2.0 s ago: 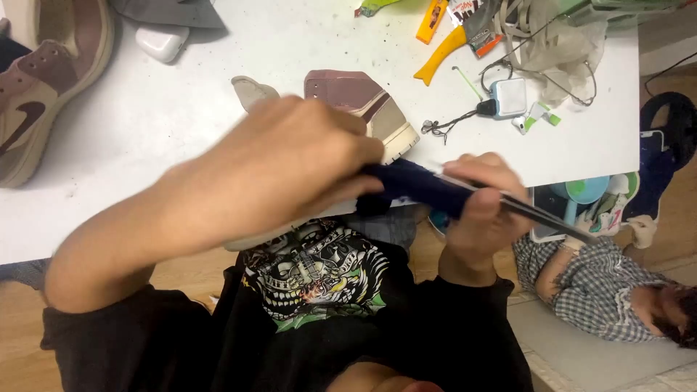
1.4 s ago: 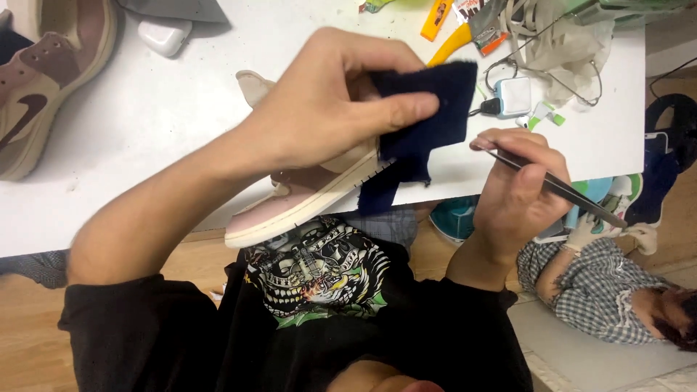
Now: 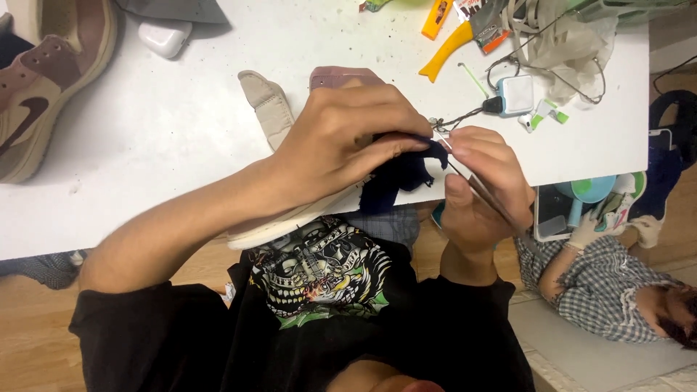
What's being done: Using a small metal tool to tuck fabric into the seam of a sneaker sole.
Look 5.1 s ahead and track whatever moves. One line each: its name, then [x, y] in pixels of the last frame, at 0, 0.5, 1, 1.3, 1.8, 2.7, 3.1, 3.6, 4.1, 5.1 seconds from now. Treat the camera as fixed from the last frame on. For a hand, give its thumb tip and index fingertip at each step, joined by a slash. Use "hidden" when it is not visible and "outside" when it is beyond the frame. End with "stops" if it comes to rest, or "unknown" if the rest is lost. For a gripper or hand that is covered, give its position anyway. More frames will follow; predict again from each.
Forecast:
navy fabric scrap: [399, 171] [397, 170] [419, 162] [428, 148] [454, 128] [451, 152] [448, 157] [416, 149] [409, 147] [420, 177]
metal tweezers: [487, 193] [476, 211] [515, 154] [531, 158] [487, 198] [498, 221] [485, 231] [547, 219] [534, 160] [511, 184]
left hand: [425, 147]/[430, 137] [428, 155]/[429, 142] [419, 155]/[425, 142] [416, 142]/[422, 126] [441, 136]/[428, 148] [431, 175]/[438, 162] [431, 171]/[439, 159] [407, 134]/[408, 130] [398, 103]/[402, 112] [435, 147]/[448, 132]
right hand: [453, 178]/[459, 151] [445, 174]/[454, 160] [487, 124]/[489, 123] [491, 133]/[488, 136] [455, 161]/[453, 146] [455, 169]/[461, 170] [449, 172]/[451, 170] [474, 189]/[485, 172] [557, 143]/[490, 134] [455, 157]/[454, 153]

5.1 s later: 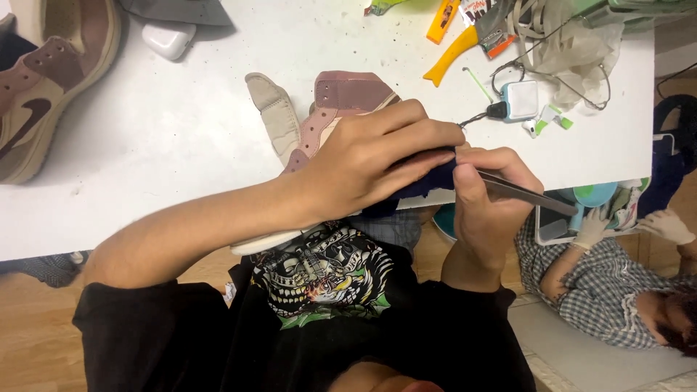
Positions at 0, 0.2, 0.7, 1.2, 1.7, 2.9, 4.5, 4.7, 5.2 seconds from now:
navy fabric scrap: [427, 183] [425, 185] [430, 187] [447, 191] [454, 173] hidden [440, 201] [437, 196] [471, 193]
metal tweezers: [518, 191] [519, 195] [505, 216] [537, 209] [522, 179] [496, 222] [496, 246] [493, 249] [506, 231]
left hand: [444, 153]/[458, 139] [446, 160]/[460, 150] [451, 157]/[447, 153] [445, 205]/[461, 172] [448, 170]/[448, 163] [467, 195]/[463, 184] [432, 182]/[429, 197] [429, 198]/[422, 196] [438, 189]/[465, 183]
right hand: [463, 163]/[461, 158] [473, 159]/[469, 158] [447, 175]/[458, 171] [484, 187]/[489, 194] [484, 167]/[488, 183] [414, 207]/[428, 209] [442, 203]/[428, 218] [420, 204]/[434, 207] [471, 203]/[476, 200]

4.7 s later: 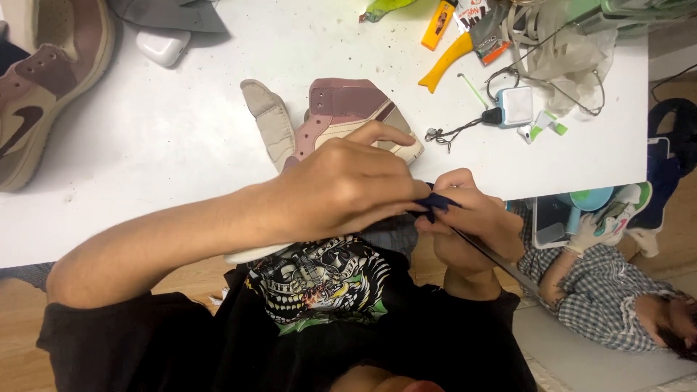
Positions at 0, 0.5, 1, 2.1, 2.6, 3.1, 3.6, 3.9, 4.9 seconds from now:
pink and cream high-top sneaker: [327, 155] [327, 155] [327, 155] [326, 172] [309, 168] [264, 129] [258, 116] [261, 118] [262, 124]
navy fabric scrap: [433, 203] [467, 201] [435, 198] [423, 177] [420, 173] [358, 175] [355, 160] stops
metal tweezers: [490, 255] [502, 239] [496, 227] [533, 199] [527, 181] [425, 165] [414, 143] [415, 153] [383, 210]
left hand: [425, 206]/[418, 203] [434, 196]/[461, 191] [433, 200]/[430, 197] [384, 188]/[385, 81] [371, 171]/[394, 94] [305, 104]/[348, 50] [327, 53]/[357, 50] [338, 57]/[372, 61] [346, 68]/[375, 72]
right hand: [417, 210]/[431, 213] [467, 210]/[472, 207] [442, 207]/[445, 185] [493, 157]/[497, 167] [501, 153]/[504, 170] [377, 141]/[394, 148] [359, 120]/[376, 128] [364, 127]/[377, 135] [358, 161]/[363, 173]

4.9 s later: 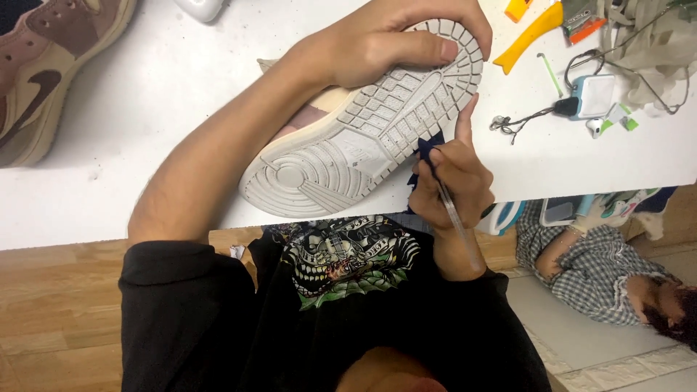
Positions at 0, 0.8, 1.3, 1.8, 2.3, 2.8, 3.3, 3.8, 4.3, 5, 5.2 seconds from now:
pink and cream high-top sneaker: [362, 128] [360, 127] [358, 126] [369, 135] [373, 137] [376, 133] [380, 127] [379, 132] [380, 132] [375, 130] [375, 129]
navy fabric scrap: [426, 155] [416, 195] [428, 152] [433, 155] [434, 157] [435, 154] [447, 151] [444, 141] [440, 150] [441, 126] [438, 127]
metal tweezers: [454, 215] [440, 203] [461, 217] [477, 209] [480, 209] [485, 206] [510, 194] [503, 192] [502, 196] [505, 177] [509, 174]
left hand: [456, 53]/[485, 59] [450, 49]/[483, 53] [455, 54]/[488, 56] [455, 57]/[489, 55] [459, 61]/[491, 59] [450, 51]/[485, 43] [452, 42]/[482, 35] [452, 44]/[480, 38] [448, 43]/[476, 36] [444, 36]/[473, 31] [441, 35]/[471, 30]
right hand: [430, 157]/[432, 170] [420, 156]/[426, 166] [436, 161]/[444, 173] [456, 153]/[455, 168] [460, 157]/[458, 173] [458, 148]/[460, 166] [481, 145]/[480, 161] [467, 133]/[472, 140] [471, 138]/[470, 141] [473, 116]/[471, 116] [471, 113]/[464, 112]

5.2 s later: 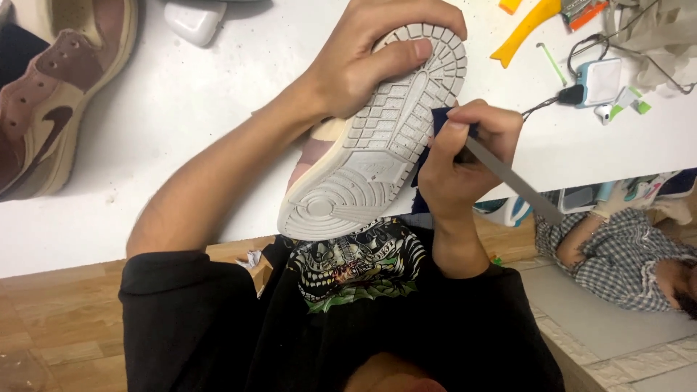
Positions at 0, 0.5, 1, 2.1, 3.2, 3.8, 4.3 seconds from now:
navy fabric scrap: [433, 133] [437, 143] [443, 156] [432, 148] [431, 154] [442, 140] [443, 136]
metal tweezers: [507, 175] [515, 179] [553, 174] [520, 171] [523, 154] [574, 140] [556, 113]
left hand: [427, 44]/[458, 35] [428, 47]/[459, 37] [428, 42]/[462, 33] [425, 49]/[459, 38] [422, 49]/[455, 35] [421, 31]/[453, 25] [418, 34]/[450, 32]
right hand: [464, 117]/[458, 116] [478, 127]/[473, 131] [508, 120]/[508, 122] [487, 116]/[478, 120] [479, 95]/[469, 96] [523, 94]/[526, 99] [489, 84]/[492, 78]

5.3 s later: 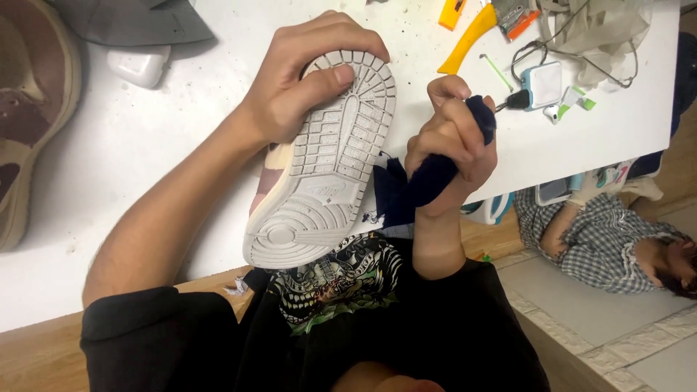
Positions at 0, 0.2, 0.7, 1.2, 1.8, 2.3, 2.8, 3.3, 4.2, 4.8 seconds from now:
pink and cream high-top sneaker: [320, 166] [316, 172] [314, 175] [312, 177] stops
navy fabric scrap: [414, 185] [410, 179] [407, 175] [405, 181] [383, 199] [381, 196] [377, 190] [381, 184] stops
metal tweezers: hidden hidden [518, 150] [536, 166] [470, 141] [446, 115] [432, 78] [464, 53] [485, 44] [478, 60]
right hand: [485, 99]/[471, 100] [479, 103]/[469, 100] [474, 135]/[458, 130] [488, 152]/[475, 136] [397, 144]/[396, 155] [373, 140]/[384, 141] [369, 131]/[382, 127] [387, 100]/[395, 100] [405, 72]/[404, 77] [396, 89]/[398, 92]

